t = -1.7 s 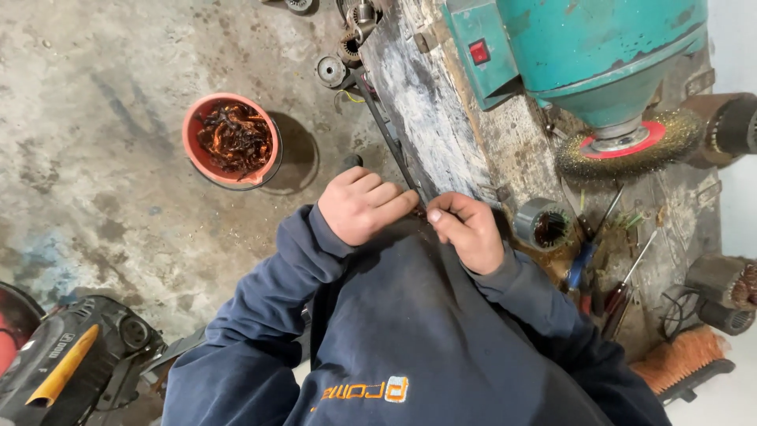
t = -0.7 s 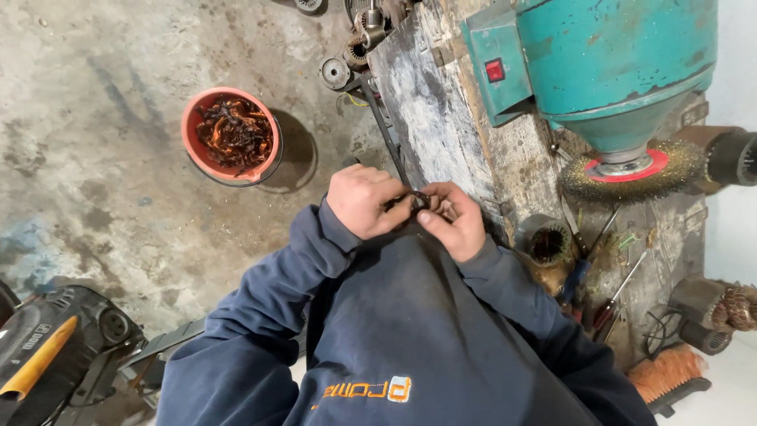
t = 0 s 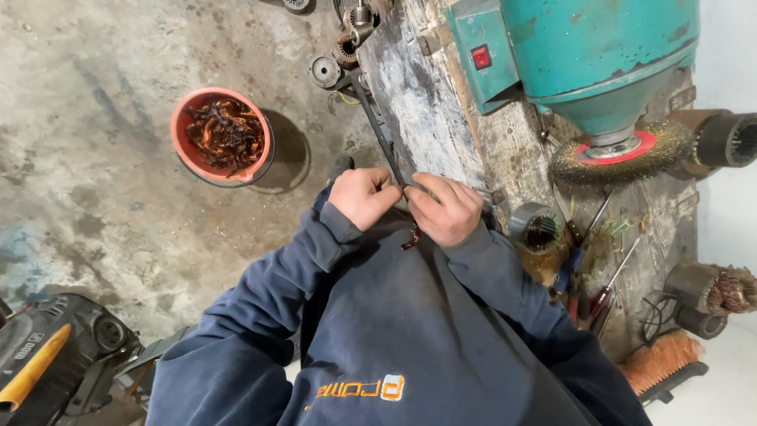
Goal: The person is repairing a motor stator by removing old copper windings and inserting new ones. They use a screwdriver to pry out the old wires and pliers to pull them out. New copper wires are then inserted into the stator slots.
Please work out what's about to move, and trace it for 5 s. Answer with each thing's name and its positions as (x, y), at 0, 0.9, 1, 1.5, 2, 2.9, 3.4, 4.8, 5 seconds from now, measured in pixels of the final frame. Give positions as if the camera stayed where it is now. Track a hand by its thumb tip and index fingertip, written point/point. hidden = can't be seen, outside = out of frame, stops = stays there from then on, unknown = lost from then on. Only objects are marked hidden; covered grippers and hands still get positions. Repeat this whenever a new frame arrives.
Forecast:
dark copper wire bundle: (410, 225) (428, 228) (427, 228) (413, 170) (462, 197) (425, 210) (424, 210) hidden hidden
left hand: (395, 191)/(383, 198) (418, 197)/(424, 208) (414, 194)/(425, 203) (374, 168)/(375, 182) (434, 205)/(443, 186) (440, 213)/(420, 211) (419, 218)/(414, 211) (324, 165)/(317, 155) (361, 189)/(359, 182)
right hand: (416, 197)/(411, 186) (433, 204)/(428, 196) (437, 207)/(427, 200) (448, 172)/(434, 160) (454, 199)/(443, 176) (416, 241)/(423, 183) (411, 215)/(424, 202) (417, 223)/(416, 208) (414, 222)/(411, 206)

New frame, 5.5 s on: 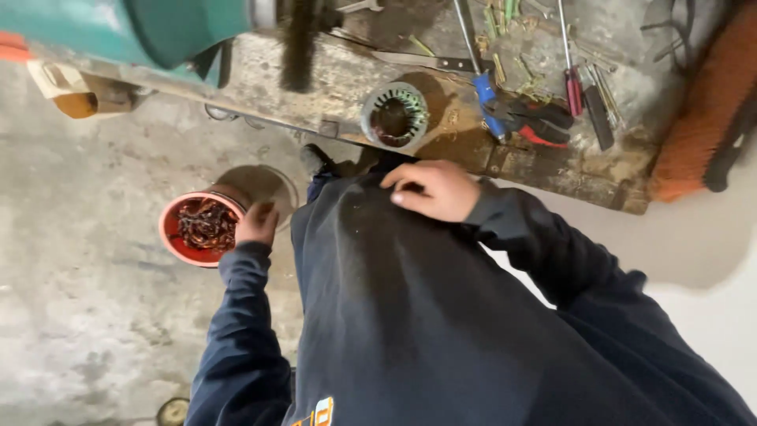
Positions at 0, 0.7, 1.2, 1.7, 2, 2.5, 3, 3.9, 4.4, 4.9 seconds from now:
small grey motor stator with green slot liners: (394, 116) (411, 81) (406, 81) (383, 86) (389, 69) (394, 51) (411, 60) (402, 85) (404, 90) (403, 91)
red-handled screwdriver: (568, 57) (568, 57) (568, 57) (598, 40) (515, 103) (494, 110) (484, 117) (421, 167) (394, 177) (388, 178)
left hand: (276, 211)/(270, 204) (392, 129)/(389, 103) (404, 119)/(398, 106) (363, 137)/(375, 37) (380, 115)/(384, 35) (401, 80)/(385, 19) (421, 112)/(399, 20) (376, 126)/(413, 34) (381, 123)/(416, 55) (378, 124)/(410, 60)
right hand: (395, 201)/(386, 185) (528, 117)/(540, 94) (529, 60)/(541, 51) (563, 82)/(572, 73) (516, 145)/(513, 132) (485, 159)/(485, 141) (488, 166)/(483, 148) (411, 213)/(416, 191) (386, 206)/(381, 192) (379, 197)/(358, 197)

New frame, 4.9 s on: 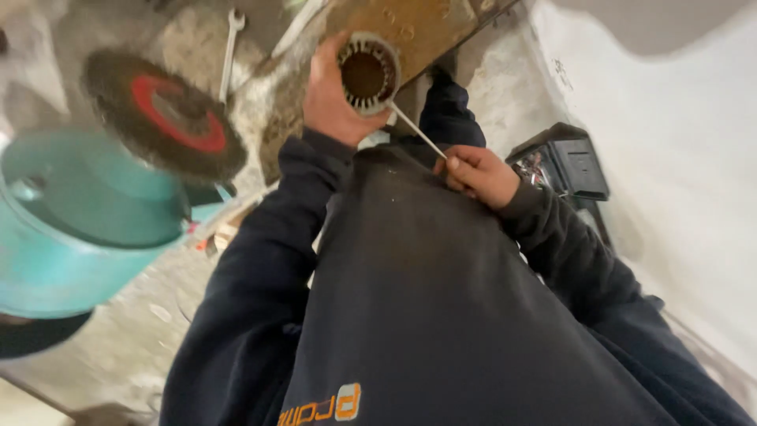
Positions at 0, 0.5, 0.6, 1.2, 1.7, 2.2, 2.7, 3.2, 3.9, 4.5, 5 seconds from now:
small grey motor stator with green slot liners: (367, 73) (365, 73) (367, 70) (366, 71) (369, 79) (374, 77) (376, 86) (372, 83) (385, 98) (385, 98) (391, 106)
red-handled screwdriver: (434, 147) (430, 139) (425, 138) (429, 134) (419, 146) (407, 133) (407, 136) (475, 114) (502, 51) (499, 80) (499, 102)
left hand: (390, 107)/(347, 41) (387, 100)/(341, 33) (386, 99)/(341, 32) (388, 100)/(339, 32) (389, 110)/(338, 38) (395, 107)/(344, 37) (394, 122)/(352, 49) (384, 117)/(353, 34) (411, 134)/(359, 56) (409, 128)/(371, 60) (409, 124)/(383, 64)
right hand: (450, 159)/(437, 173) (453, 156)/(449, 134) (447, 158)/(437, 152) (446, 149)/(448, 140) (429, 153)/(436, 164) (416, 141)/(425, 154) (403, 129)/(402, 131) (484, 131)/(493, 119) (518, 52)/(505, 36) (511, 80)/(494, 62) (507, 103)/(512, 97)

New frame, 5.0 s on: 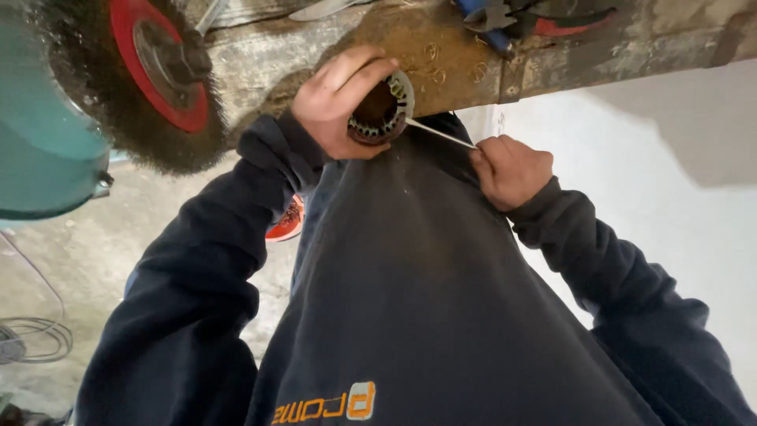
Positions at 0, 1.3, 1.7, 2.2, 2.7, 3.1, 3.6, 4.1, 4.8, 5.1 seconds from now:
small grey motor stator with green slot liners: (380, 108) (398, 98) (408, 85) (401, 94) (385, 103) (374, 95) (359, 97) (363, 100) (447, 105) (447, 105)
red-handled screwdriver: (459, 142) (438, 154) (412, 155) (561, 72) outside stops
copper winding with pale insulation sleeve: hidden hidden hidden hidden hidden hidden hidden (356, 136) (469, 199) (498, 200)
left hand: (388, 133)/(394, 63) (402, 140)/(382, 56) (402, 139)/(387, 54) (407, 133)/(389, 39) (411, 128)/(373, 46) (397, 123)/(373, 46) (399, 119)/(363, 43) (392, 119)/(364, 40) (457, 215)/(465, 188) (486, 200)/(498, 186)
right hand: (474, 152)/(480, 148) (454, 152)/(460, 161) (422, 136)/(411, 127) (568, 92)/(567, 94) (387, 154)/(389, 121) (373, 143)/(377, 128) (376, 135)/(379, 127) (367, 160)/(393, 153) (482, 223)/(490, 202) (506, 222)/(518, 203)

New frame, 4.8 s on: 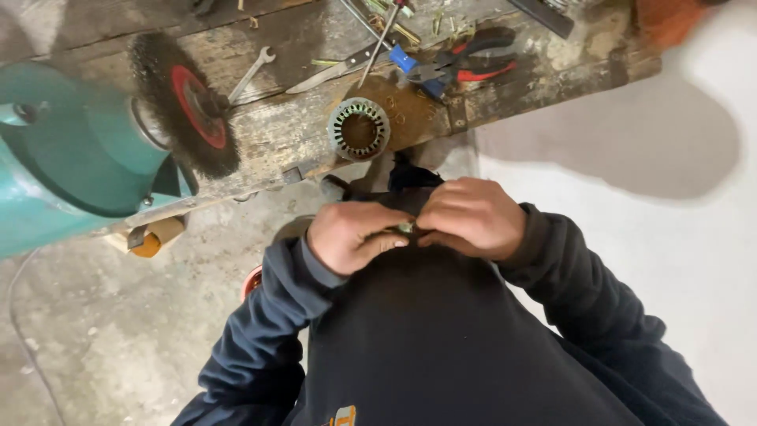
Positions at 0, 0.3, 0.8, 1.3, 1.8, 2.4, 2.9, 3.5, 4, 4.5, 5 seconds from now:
copper winding with pale insulation sleeve: (409, 228) (431, 226) (467, 216) (504, 198) (529, 208) (528, 203) (493, 170) (446, 126) (408, 158) (401, 212) (384, 184)
left hand: (403, 242)/(406, 221) (421, 227)/(427, 214) (450, 220)/(450, 214) (516, 210)/(487, 203) (544, 221)/(505, 228) (536, 223)/(498, 223) (551, 242)/(536, 245) (447, 167)/(435, 132) (407, 183)/(398, 168) (406, 241)/(404, 236) (402, 201)/(403, 201)
right hand: (422, 246)/(424, 227) (441, 244)/(446, 226) (481, 229)/(475, 213) (526, 206)/(513, 190) (536, 210)/(525, 203) (544, 211)/(536, 200) (527, 193)/(521, 178) (455, 147)/(449, 132) (424, 170)/(420, 132) (418, 229)/(430, 208) (403, 198)/(417, 191)

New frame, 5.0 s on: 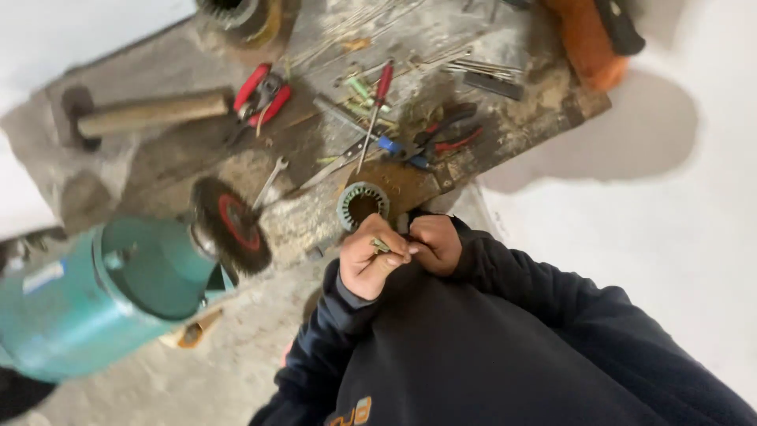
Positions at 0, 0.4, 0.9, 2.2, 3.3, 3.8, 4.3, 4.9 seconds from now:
red and black cutting pliers: (442, 136) (442, 136) (442, 136) (442, 136) (420, 167) (463, 123) (484, 178) (494, 179)
copper winding with pale insulation sleeve: (386, 246) (386, 217) (431, 239) (441, 214) (429, 220) (436, 224) (451, 220) (463, 217)
left hand: (399, 256)/(402, 257) (384, 235)/(395, 228) (435, 253)/(425, 250) (459, 224)/(439, 223) (446, 226)/(424, 235) (449, 225)/(427, 245) (450, 225)/(429, 246) (455, 231)/(436, 247)
right hand: (406, 255)/(418, 246) (398, 247)/(398, 246) (440, 238)/(433, 229) (454, 207)/(445, 206) (442, 163)/(417, 133) (473, 154)/(441, 137) (491, 191)/(431, 181) (496, 186)/(463, 183)

